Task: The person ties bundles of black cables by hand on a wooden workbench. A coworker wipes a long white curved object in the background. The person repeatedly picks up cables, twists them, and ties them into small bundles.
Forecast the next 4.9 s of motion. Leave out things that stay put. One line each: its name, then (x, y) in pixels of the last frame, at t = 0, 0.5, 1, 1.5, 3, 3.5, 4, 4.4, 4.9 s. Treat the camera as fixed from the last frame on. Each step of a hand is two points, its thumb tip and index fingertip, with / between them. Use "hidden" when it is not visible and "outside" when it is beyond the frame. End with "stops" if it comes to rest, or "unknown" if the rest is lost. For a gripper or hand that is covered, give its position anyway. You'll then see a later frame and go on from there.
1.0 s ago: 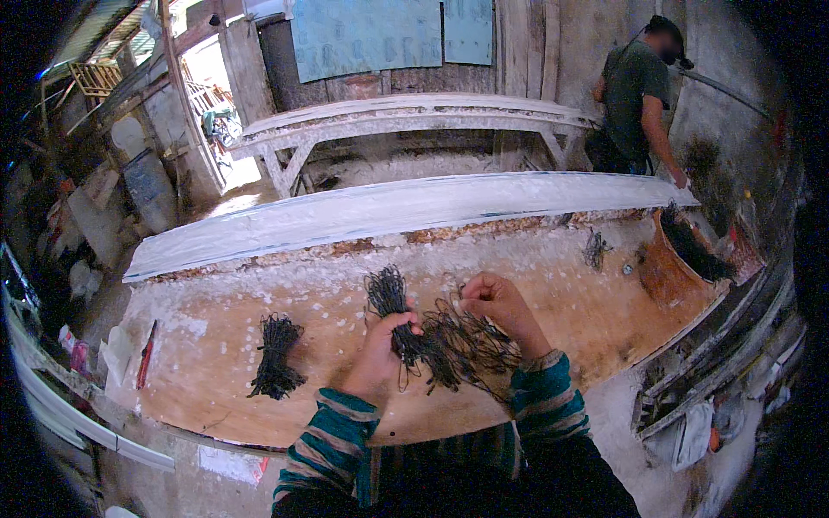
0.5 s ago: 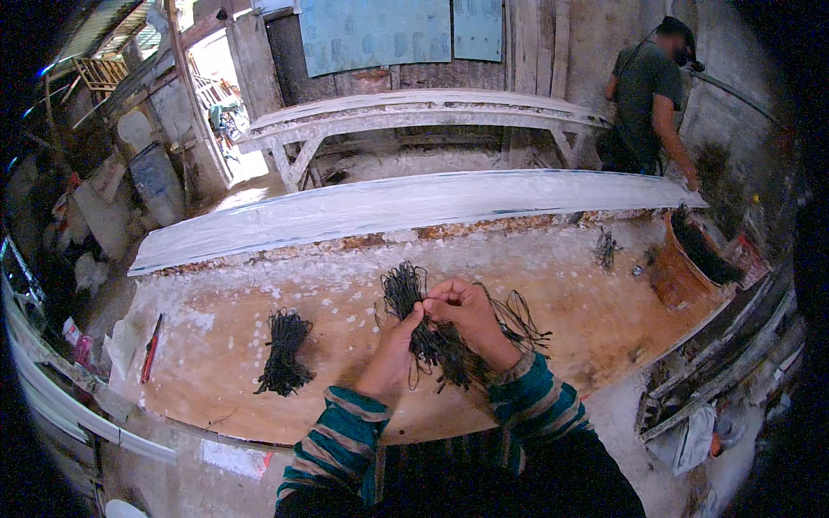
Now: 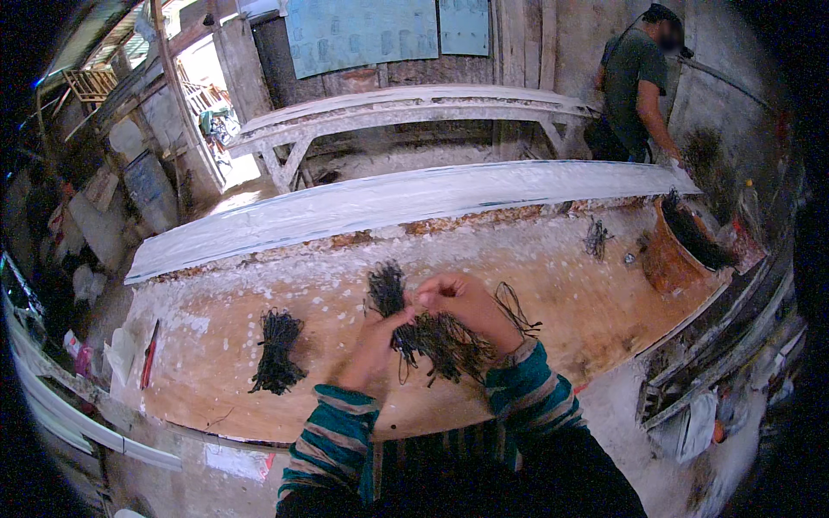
bundle of black cable loops: (394, 308) (365, 297) (373, 301) (399, 313) (365, 299) (371, 301) (374, 304) (375, 303) (390, 308)
single black cable loop: hidden (477, 295) (456, 275) (412, 304) hidden hidden hidden hidden hidden
single black cable loop: hidden hidden hidden hidden (474, 290) (454, 270) (442, 300) (445, 275) (422, 284)
left hand: (408, 311)/(407, 300) (376, 290)/(373, 280) (383, 293)/(383, 284) (417, 311)/(417, 304) (368, 285)/(376, 283) (372, 286)/(382, 286) (385, 297)/(385, 288) (387, 301)/(387, 289) (403, 301)/(404, 293)
right hand: (423, 299)/(422, 298) (486, 293)/(491, 286) (463, 280)/(464, 271) (415, 307)/(415, 301) (478, 292)/(483, 280) (459, 281)/(457, 271) (444, 305)/(448, 302) (448, 282)/(449, 286) (434, 284)/(434, 287)

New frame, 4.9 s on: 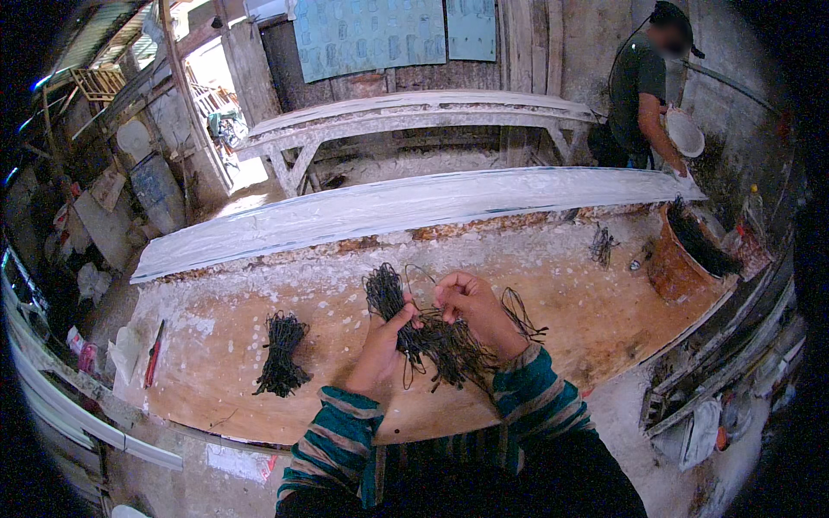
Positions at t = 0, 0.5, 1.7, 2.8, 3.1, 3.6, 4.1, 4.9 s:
bundle of black cable loops: (395, 313) (395, 313) (361, 301) (392, 312) (391, 310) (371, 304) (359, 301) (387, 318)
single black cable loop: hidden hidden (457, 313) (405, 302) (403, 305) hidden hidden hidden
single black cable loop: hidden hidden hidden hidden hidden hidden (457, 315) (410, 317)
left hand: (408, 306)/(409, 298) (408, 305)/(411, 300) (361, 287)/(369, 284) (408, 307)/(403, 294) (401, 303)/(404, 299) (378, 294)/(382, 289) (363, 291)/(364, 283) (401, 304)/(403, 298)
right hand: (439, 290)/(439, 293) (426, 302)/(425, 304) (463, 324)/(464, 308) (411, 326)/(413, 321) (409, 327)/(408, 320) (456, 285)/(457, 278) (460, 320)/(467, 311) (415, 325)/(414, 326)

